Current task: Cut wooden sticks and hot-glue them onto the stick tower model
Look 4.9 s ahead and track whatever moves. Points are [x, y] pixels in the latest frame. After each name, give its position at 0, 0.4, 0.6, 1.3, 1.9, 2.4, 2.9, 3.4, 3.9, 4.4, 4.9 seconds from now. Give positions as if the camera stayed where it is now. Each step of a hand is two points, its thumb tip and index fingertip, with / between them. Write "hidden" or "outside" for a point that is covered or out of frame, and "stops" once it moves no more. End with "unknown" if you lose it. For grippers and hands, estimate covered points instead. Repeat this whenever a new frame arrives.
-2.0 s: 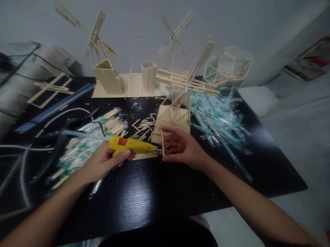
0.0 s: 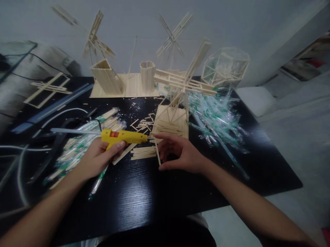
yellow hot glue gun: [124, 137] [109, 126] [114, 127] [116, 129] stops
short wooden stick: [157, 152] [170, 135] [174, 131] [182, 123] [160, 143] [155, 151] [155, 152] [155, 153] [154, 152] [155, 147] [154, 149]
short wooden stick: hidden [169, 151] [169, 151] [159, 150] [150, 149] [152, 152] [153, 153] [153, 153] [153, 153] [154, 148] [153, 149]
left hand: [124, 144]/[119, 156] [114, 133]/[108, 127] [110, 136]/[107, 125] [177, 156]/[177, 151] [152, 144]/[149, 143] [153, 149]/[150, 147] [153, 149]/[151, 147] [153, 149]/[151, 148] [153, 147]/[150, 147] [140, 139]/[137, 136] [132, 136]/[132, 131]
right hand: [162, 174]/[154, 136] [170, 155]/[169, 122] [172, 148]/[175, 117] [176, 135]/[188, 110] [159, 159]/[161, 129] [157, 168]/[152, 139] [158, 168]/[151, 139] [158, 168]/[151, 139] [156, 172]/[149, 138] [157, 162]/[150, 135] [155, 166]/[157, 144]

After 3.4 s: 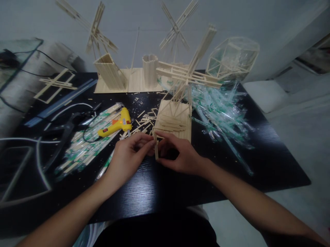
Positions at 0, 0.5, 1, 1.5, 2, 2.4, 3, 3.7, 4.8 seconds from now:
short wooden stick: [157, 146] [156, 145] [157, 140] [156, 142] [155, 149] [147, 134] [153, 137] [153, 142] [154, 134]
short wooden stick: [156, 147] [155, 146] [156, 142] [155, 143] [154, 150] [147, 135] [153, 139] [153, 143] [154, 135]
left hand: [156, 142]/[154, 142] [155, 140]/[153, 141] [143, 133]/[140, 129] [135, 129]/[135, 125] [148, 140]/[145, 143] [135, 129]/[134, 135] [143, 134]/[141, 140] [146, 144]/[149, 141] [142, 136]/[144, 133]
right hand: [160, 161]/[153, 133] [158, 165]/[151, 131] [159, 155]/[153, 129] [158, 159]/[159, 138] [157, 163]/[159, 148] [169, 133]/[170, 139] [163, 142]/[166, 147] [162, 145]/[166, 149] [167, 137]/[168, 140]

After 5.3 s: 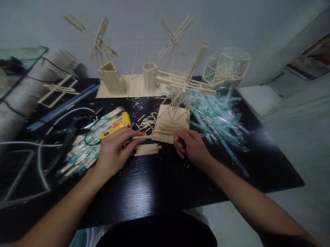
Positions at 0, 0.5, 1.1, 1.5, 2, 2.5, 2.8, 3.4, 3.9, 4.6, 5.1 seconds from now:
right hand: [174, 130]/[176, 142] [168, 139]/[169, 141] [171, 133]/[173, 140] [169, 137]/[176, 140] [170, 133]/[175, 139] [168, 134]/[169, 139] [167, 138]/[173, 140] [169, 136]/[176, 135] [168, 137]/[174, 137] [166, 141]/[171, 136] [166, 139]/[173, 138]

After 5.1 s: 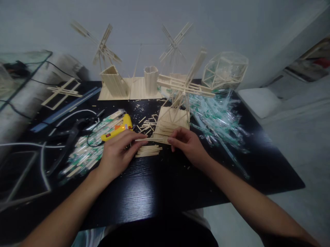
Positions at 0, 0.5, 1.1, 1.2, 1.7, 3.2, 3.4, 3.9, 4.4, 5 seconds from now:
left hand: [145, 143]/[146, 138] [145, 143]/[146, 138] [145, 143]/[146, 138] [146, 143]/[147, 138] [146, 143]/[147, 138] [148, 148]/[150, 143] [148, 148]/[150, 143] [147, 149]/[150, 146] [146, 146]/[147, 142] [144, 142]/[145, 133]
right hand: [167, 140]/[173, 140] [167, 141]/[168, 139] [167, 150]/[177, 142] [166, 150]/[178, 141] [165, 147]/[170, 141] [162, 146]/[163, 151] [162, 146]/[163, 151] [162, 147]/[164, 153] [163, 145]/[165, 151] [168, 138]/[167, 143]

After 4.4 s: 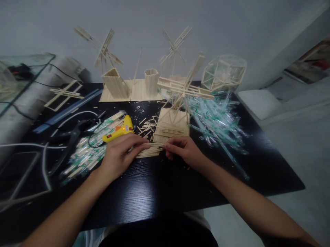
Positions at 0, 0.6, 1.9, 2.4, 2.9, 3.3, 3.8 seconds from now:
short wooden stick: [155, 144] [158, 135] [158, 136] [158, 136] [158, 137] stops
short wooden stick: [155, 145] [158, 137] [158, 137] [158, 137] [158, 138] stops
left hand: [147, 147]/[147, 143] [145, 143]/[145, 135] [136, 135]/[136, 133] [135, 134]/[136, 130] [133, 134]/[136, 134] [140, 138]/[139, 136] [139, 137]/[141, 136]
right hand: [164, 146]/[165, 152] [168, 139]/[167, 144] [168, 139]/[167, 143] [167, 140]/[166, 144] stops

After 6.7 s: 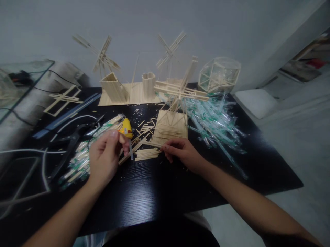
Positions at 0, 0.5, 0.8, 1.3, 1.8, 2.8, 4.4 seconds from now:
short wooden stick: [153, 144] [152, 147] [152, 145] [152, 149] [153, 148] [148, 153] [156, 148]
short wooden stick: [153, 145] [152, 149] [152, 147] [152, 151] [153, 150] [148, 154] [155, 149]
left hand: [119, 133]/[127, 144] [143, 146]/[142, 153] [141, 143]/[139, 151] [146, 146]/[143, 153] [149, 148]/[146, 151] [155, 155]/[152, 157] [75, 156]/[59, 137]
right hand: [162, 147]/[163, 152] [160, 149]/[163, 156] [164, 142]/[163, 147] [159, 152]/[160, 158] [158, 151]/[160, 157] [157, 155]/[158, 160] [157, 156]/[159, 157]

